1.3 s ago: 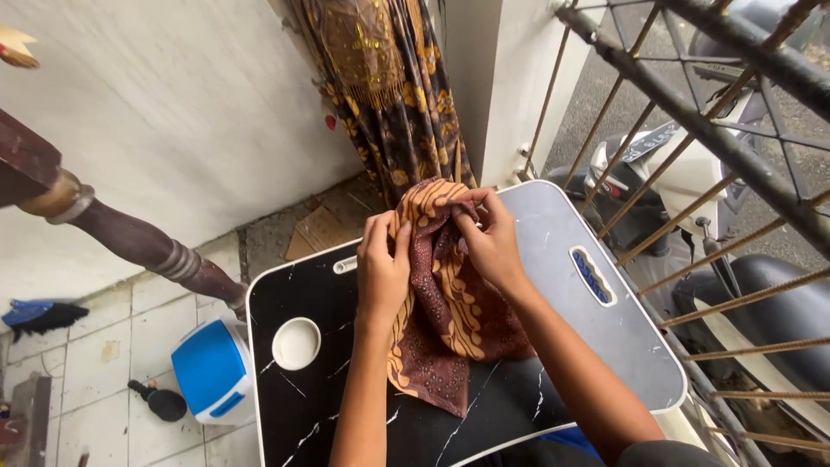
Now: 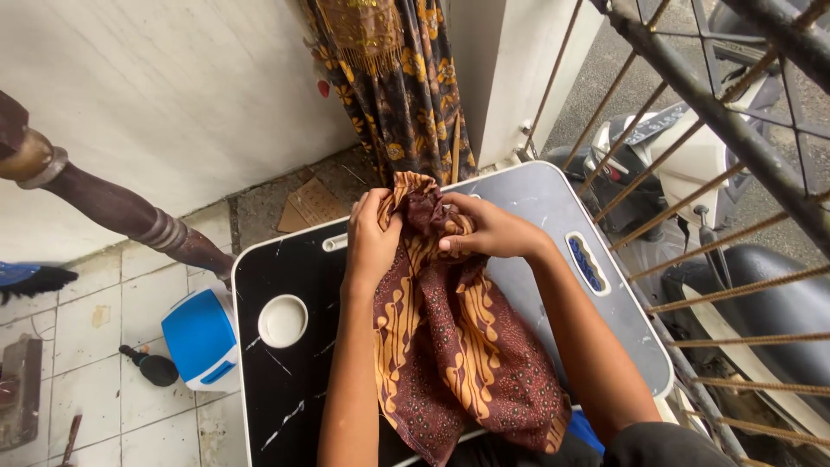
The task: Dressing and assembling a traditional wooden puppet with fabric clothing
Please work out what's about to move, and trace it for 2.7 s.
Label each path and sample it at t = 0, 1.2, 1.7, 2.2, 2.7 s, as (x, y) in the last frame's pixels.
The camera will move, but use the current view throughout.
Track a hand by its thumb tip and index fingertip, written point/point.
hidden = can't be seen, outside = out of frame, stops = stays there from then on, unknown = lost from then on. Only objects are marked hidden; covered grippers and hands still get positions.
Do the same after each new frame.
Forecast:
maroon and orange batik puppet trousers: (447, 324) (411, 269) (424, 261) (429, 243) (426, 237)
left hand: (397, 217)/(394, 198) (379, 163)/(372, 151) (398, 270)/(393, 241) (411, 284)/(407, 244) (399, 240)/(403, 255)
right hand: (443, 245)/(431, 203) (425, 199)/(439, 216) (440, 241)/(430, 222) (449, 225)/(451, 221) (434, 287)/(446, 234)

